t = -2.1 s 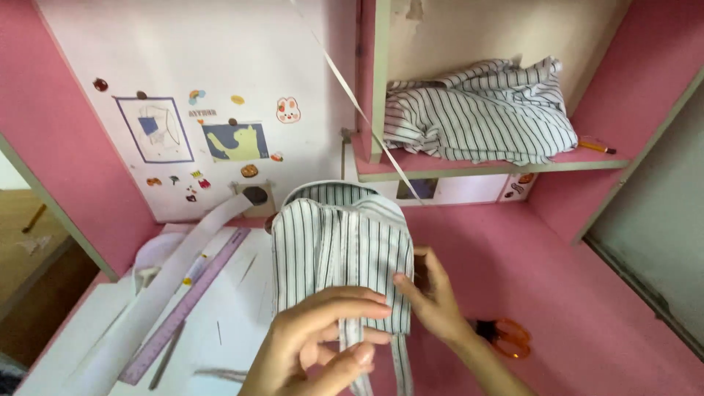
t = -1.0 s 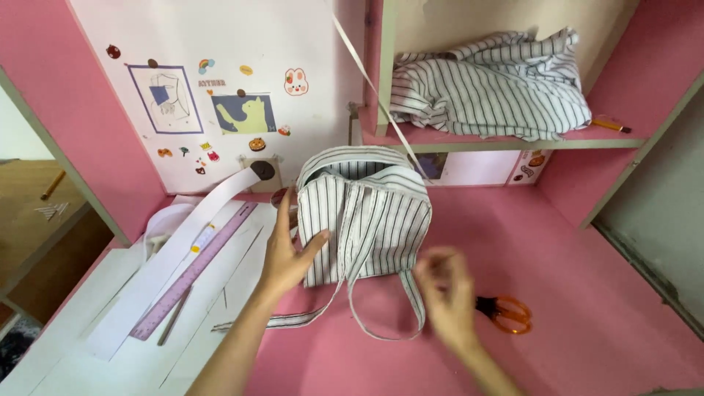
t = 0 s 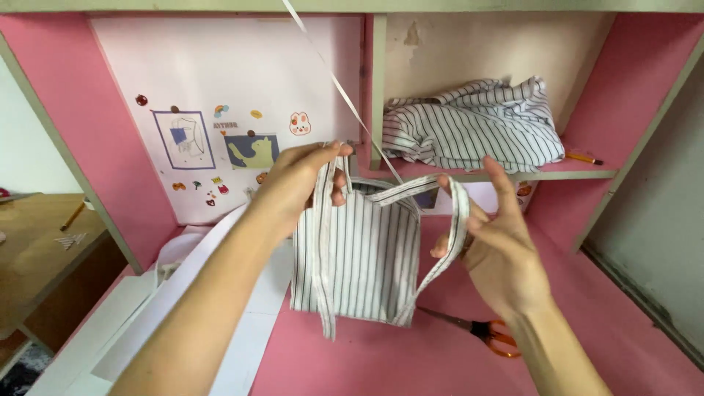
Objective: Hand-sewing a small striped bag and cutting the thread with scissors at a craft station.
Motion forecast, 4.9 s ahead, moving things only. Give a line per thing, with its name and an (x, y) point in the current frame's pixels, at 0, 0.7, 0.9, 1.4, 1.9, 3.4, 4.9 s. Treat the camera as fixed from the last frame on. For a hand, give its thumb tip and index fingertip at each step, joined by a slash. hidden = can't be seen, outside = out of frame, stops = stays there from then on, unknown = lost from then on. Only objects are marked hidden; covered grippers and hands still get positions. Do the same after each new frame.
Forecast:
small striped bag: (355, 253) (396, 274) (374, 267) (375, 266) (357, 265) (365, 265) (368, 242)
sewing needle: (230, 323) (230, 323) (230, 323) (230, 323) (230, 323) (230, 323) (263, 283)
left hand: (342, 143)/(353, 155) (345, 101)/(367, 104) (339, 138)/(376, 152) (333, 324)/(345, 338) (299, 351)/(316, 338) (328, 281)/(315, 276) (251, 286)/(251, 293)
right hand: (464, 228)/(482, 159) (454, 122)/(442, 86) (465, 158)/(441, 146) (399, 270)/(392, 254) (400, 252)/(393, 256) (433, 239)/(440, 218) (448, 245)/(455, 236)

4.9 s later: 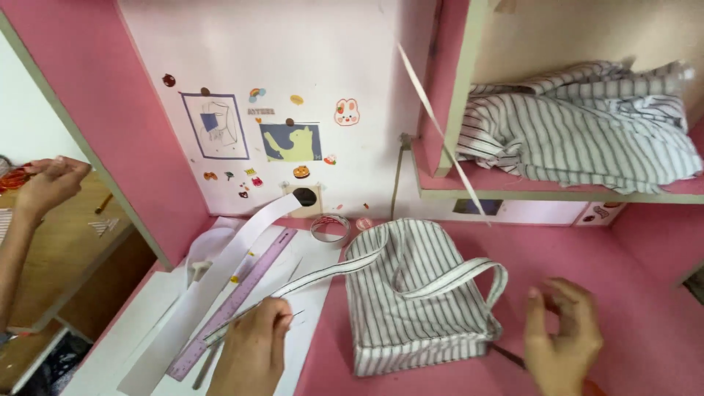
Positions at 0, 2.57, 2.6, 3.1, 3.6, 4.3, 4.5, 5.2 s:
crumpled striped fabric: (577, 130) outside outside outside (593, 238) (585, 244) stops
sewing needle: (297, 314) hidden hidden hidden hidden (401, 292) (405, 293) (393, 299)
right hand: (536, 292)/(549, 283) outside outside (636, 262)/(676, 242) (568, 263)/(592, 239) (413, 299)/(405, 289) (417, 294)/(405, 292) (427, 289)/(418, 289)

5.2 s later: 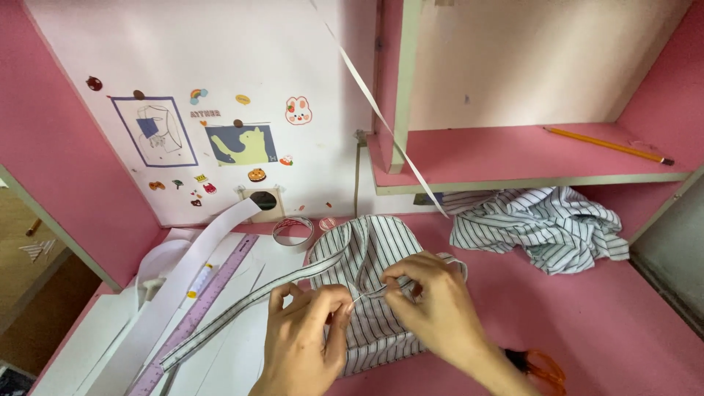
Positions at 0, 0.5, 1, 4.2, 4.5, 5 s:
left hand: (343, 304)/(346, 310) (326, 306)/(331, 305) (323, 299)/(335, 316) (278, 317)/(287, 310) (282, 348)/(285, 347) (286, 310)/(276, 280)
right hand: (391, 285)/(382, 286) (366, 294)/(357, 290) (360, 284)/(347, 280) (466, 216)/(459, 206) (427, 246)/(422, 241) (425, 270)/(421, 261)

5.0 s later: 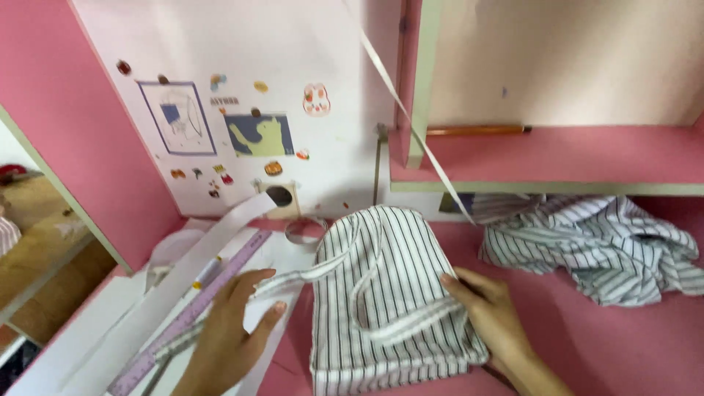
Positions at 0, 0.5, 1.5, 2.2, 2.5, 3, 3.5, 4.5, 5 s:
small striped bag: (391, 299) (372, 266) (442, 290) (433, 274) (427, 282) (439, 281) (433, 270) stops
white thread spool with yellow ends: (208, 273) (208, 273) (208, 273) (208, 273) (208, 273) (208, 273) (213, 269) (361, 291) (342, 309)
left hand: (280, 306)/(274, 273) (332, 310)/(314, 278) (349, 335)/(343, 289) (300, 304)/(307, 275) (257, 318)/(266, 302) (178, 295)/(188, 287) (198, 279)/(201, 295) (337, 298)/(345, 283) (326, 305)/(335, 314)
right hand: (443, 279)/(440, 270) (430, 317)/(431, 294) (495, 254)/(514, 250) (476, 294)/(468, 273) (466, 318)/(455, 270) (506, 323)/(456, 276) (489, 291)/(463, 294) (404, 296)/(390, 292) (428, 284)/(411, 292)

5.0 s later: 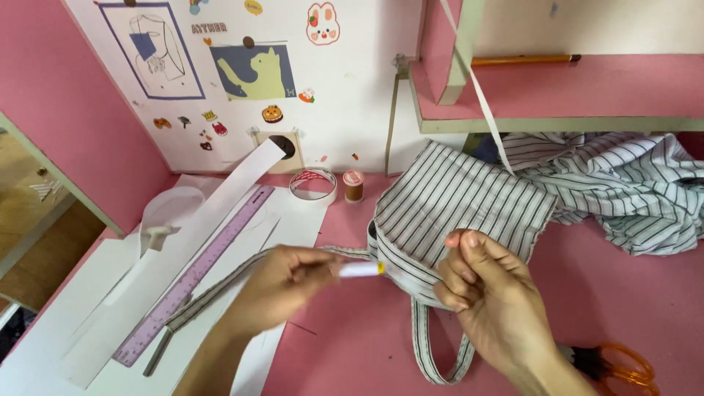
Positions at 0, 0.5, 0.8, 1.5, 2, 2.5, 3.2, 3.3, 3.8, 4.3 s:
white thread spool with yellow ends: (361, 270) (351, 291) (352, 295) (352, 295) (352, 295) (352, 295) hidden hidden hidden hidden
sewing needle: (303, 328) (303, 328) (303, 328) (303, 328) (303, 328) (330, 319) (381, 303) (384, 305) stops
left hand: (344, 266)/(353, 275) (329, 284)/(339, 286) (378, 286)/(389, 268) (372, 305)/(370, 306) (319, 329)/(319, 318) (307, 328)/(296, 339) (367, 316)/(376, 311) (369, 321)/(380, 313) (383, 310)/(385, 315) (383, 305)/(385, 312)
right hand: (467, 240)/(447, 250) (423, 269)/(420, 220) (388, 303)/(392, 238) (384, 315)/(377, 321) (390, 299)/(382, 303) (391, 296)/(383, 300) (401, 307)/(396, 312) (397, 306)/(392, 312) (402, 307)/(395, 310) (405, 306)/(394, 310)

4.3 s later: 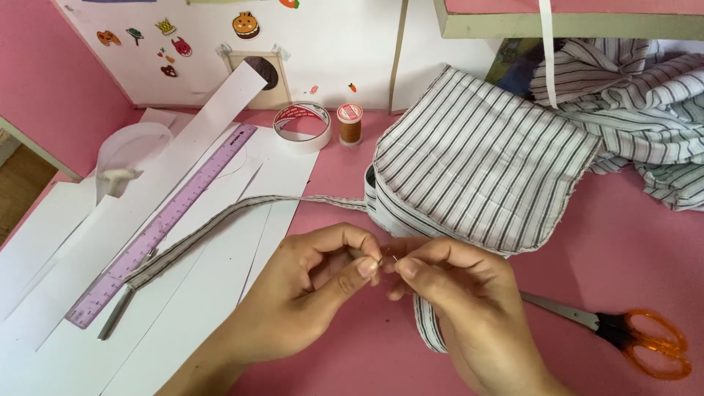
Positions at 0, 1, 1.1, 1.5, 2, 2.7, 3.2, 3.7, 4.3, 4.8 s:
left hand: (376, 264)/(379, 273) (373, 251)/(374, 265) stops
right hand: (406, 265)/(392, 270) (404, 264)/(389, 267) (405, 264)/(392, 265) (402, 263)/(389, 263) (403, 261)/(390, 266) (404, 265)/(393, 268) (404, 264)/(385, 258) (401, 265)/(389, 257) (403, 263)/(389, 254) (399, 265)/(388, 247)

